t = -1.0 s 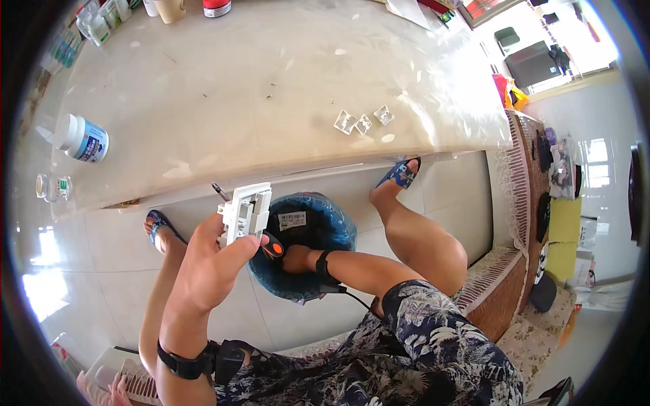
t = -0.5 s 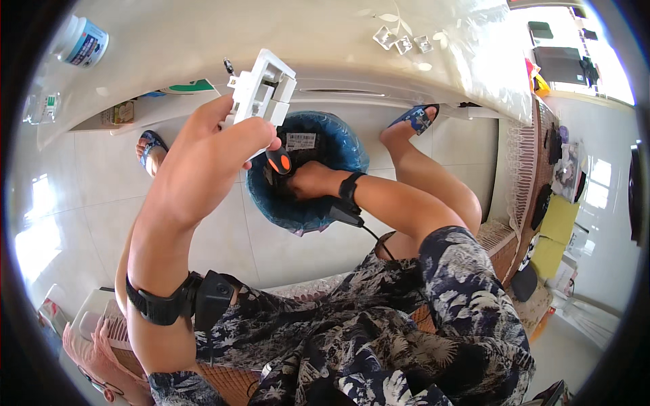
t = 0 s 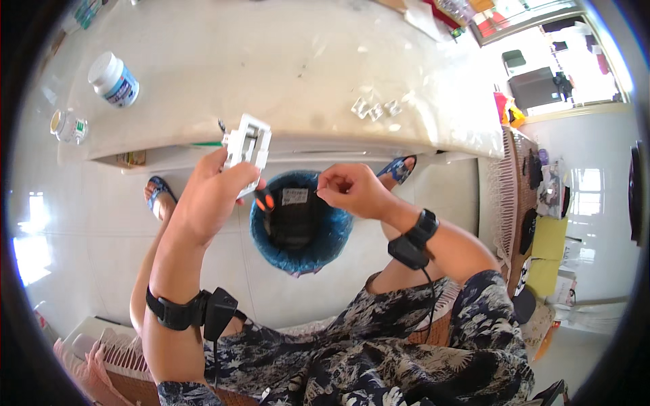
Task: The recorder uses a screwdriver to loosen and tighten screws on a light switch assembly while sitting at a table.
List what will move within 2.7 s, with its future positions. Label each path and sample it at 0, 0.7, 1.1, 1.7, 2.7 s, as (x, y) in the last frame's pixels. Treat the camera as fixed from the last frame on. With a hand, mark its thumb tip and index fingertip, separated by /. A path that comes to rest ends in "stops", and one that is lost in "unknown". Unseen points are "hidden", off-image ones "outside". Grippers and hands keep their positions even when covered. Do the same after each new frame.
white light switch assembly: (248, 150) (255, 152) (258, 163) (287, 193) (294, 195)
black and orange screwdriver: (261, 195) (263, 199) (264, 207) (295, 240) (343, 193)
small metal switch part: (316, 192) (334, 114) (324, 82) stops
left hand: (253, 167)/(259, 163) (261, 174)/(261, 171) (264, 183)/(264, 175) (279, 209)/(308, 186) (236, 174)/(310, 179)
right hand: (321, 196)/(322, 192) (340, 123)/(346, 114) (331, 141)/(331, 136) (286, 238)/(284, 229) (317, 196)/(315, 198)

